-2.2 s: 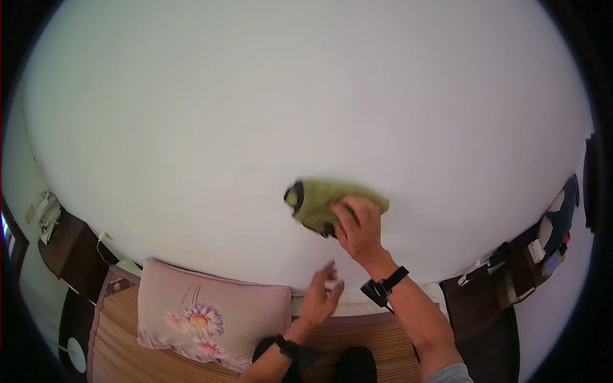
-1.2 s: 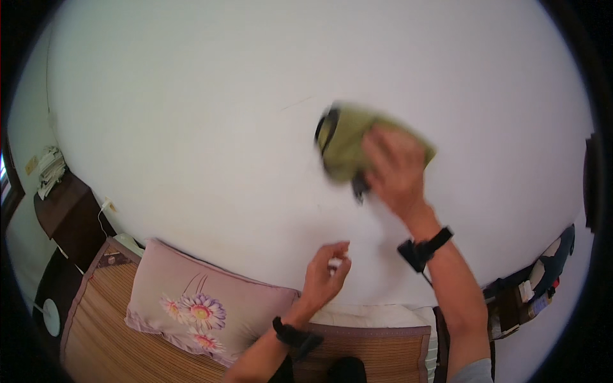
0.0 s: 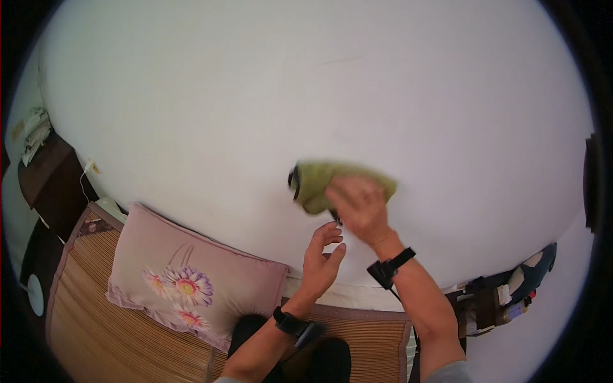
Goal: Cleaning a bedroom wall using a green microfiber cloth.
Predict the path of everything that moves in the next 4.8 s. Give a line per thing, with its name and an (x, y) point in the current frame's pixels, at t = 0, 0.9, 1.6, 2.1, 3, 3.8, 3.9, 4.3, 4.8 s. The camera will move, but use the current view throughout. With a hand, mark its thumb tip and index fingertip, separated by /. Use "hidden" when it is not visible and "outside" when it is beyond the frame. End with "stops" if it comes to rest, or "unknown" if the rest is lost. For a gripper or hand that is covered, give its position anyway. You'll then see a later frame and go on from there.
green microfiber cloth: (333, 185) (322, 225) (302, 250) (302, 236) (282, 261) (277, 246) (282, 233) (278, 260) (294, 232)
left hand: (344, 245)/(338, 225) (327, 245)/(320, 233) (301, 263)/(299, 257) (305, 246)/(296, 242) (275, 264)/(284, 262) (272, 250)/(273, 247) (279, 243)/(275, 235) (277, 263)/(275, 258) (293, 250)/(287, 240)
right hand: (341, 203)/(331, 190) (330, 243)/(320, 233) (308, 268)/(299, 255) (307, 256)/(304, 244) (282, 278)/(277, 266) (280, 270)/(274, 254) (286, 260)/(281, 245) (281, 281)/(276, 266) (295, 258)/(294, 243)

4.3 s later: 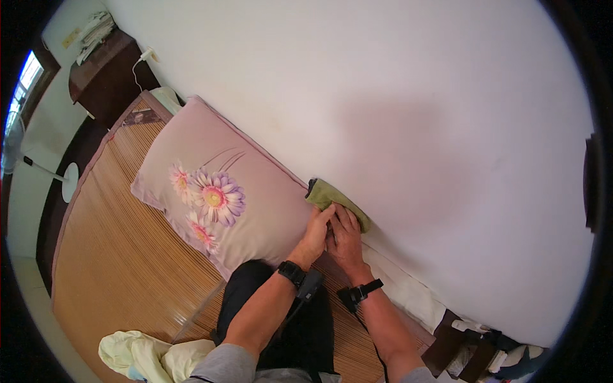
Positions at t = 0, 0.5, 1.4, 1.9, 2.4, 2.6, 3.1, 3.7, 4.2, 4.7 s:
green microfiber cloth: (337, 201) (374, 176) (319, 186) (319, 163) (309, 102) (287, 144) (294, 115) (294, 117) (290, 117) (289, 139)
left hand: (334, 205)/(335, 197) (363, 199)/(361, 182) (310, 187)/(314, 184) (319, 176)/(314, 166) (302, 138)/(300, 121) (280, 153)/(283, 148) (282, 134)/(286, 132) (285, 130)/(288, 129) (279, 130)/(282, 129) (278, 146)/(284, 145)
right hand: (330, 228)/(332, 209) (362, 212)/(369, 191) (309, 212)/(312, 188) (311, 195)/(316, 170) (296, 153)/(306, 123) (281, 174)/(283, 149) (278, 159)/(286, 132) (279, 158)/(289, 130) (278, 158)/(286, 129) (281, 171)/(287, 144)

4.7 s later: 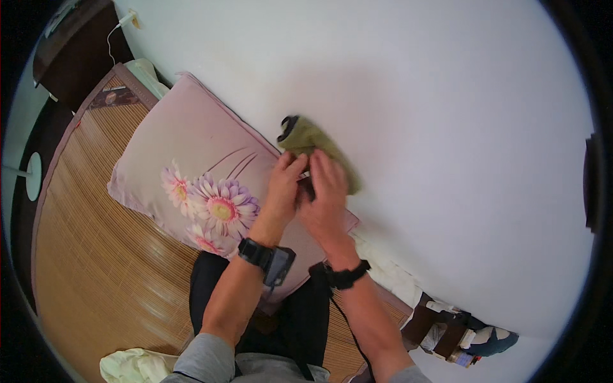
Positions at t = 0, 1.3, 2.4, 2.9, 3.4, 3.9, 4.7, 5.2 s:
green microfiber cloth: (316, 146) (341, 180) (322, 53) (291, 57) (259, 117) (274, 48) (243, 68) outside
left hand: (303, 153)/(307, 151) (331, 186)/(332, 180) (312, 82)/(303, 73) (284, 86)/(280, 76) (261, 131)/(258, 120) (270, 87)/(266, 74) (237, 88)/(250, 86) (198, 14)/(203, 12)
right hand: (307, 183)/(316, 154) (334, 213)/(337, 189) (327, 119)/(328, 68) (276, 118)/(290, 71) (249, 138)/(256, 119) (284, 94)/(289, 67) (239, 91)/(245, 80) (195, 15)/(211, 2)

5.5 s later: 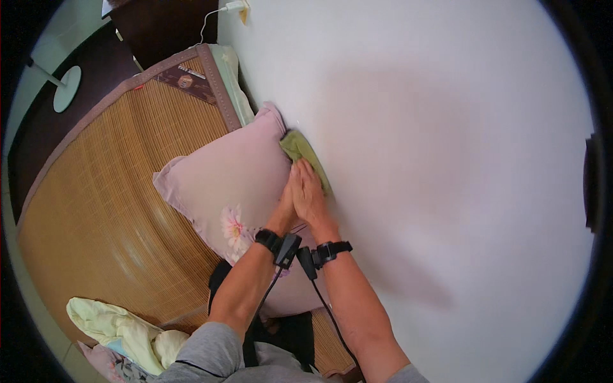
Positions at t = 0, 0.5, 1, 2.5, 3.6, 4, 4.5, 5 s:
green microfiber cloth: (305, 155) (303, 97) (346, 247) (321, 154) (362, 250) (328, 152) (373, 271) (329, 146)
left hand: (293, 170)/(309, 162) (282, 117)/(300, 111) (333, 249)/(347, 246) (295, 176)/(312, 164) (354, 269)/(358, 260) (302, 175)/(319, 164) (363, 291)/(366, 279) (292, 159)/(317, 150)
right hand: (294, 170)/(299, 159) (284, 123)/(297, 106) (336, 263)/(342, 249) (312, 192)/(321, 165) (354, 279)/(361, 259) (315, 189)/(327, 163) (366, 301)/(373, 282) (310, 177)/(325, 154)

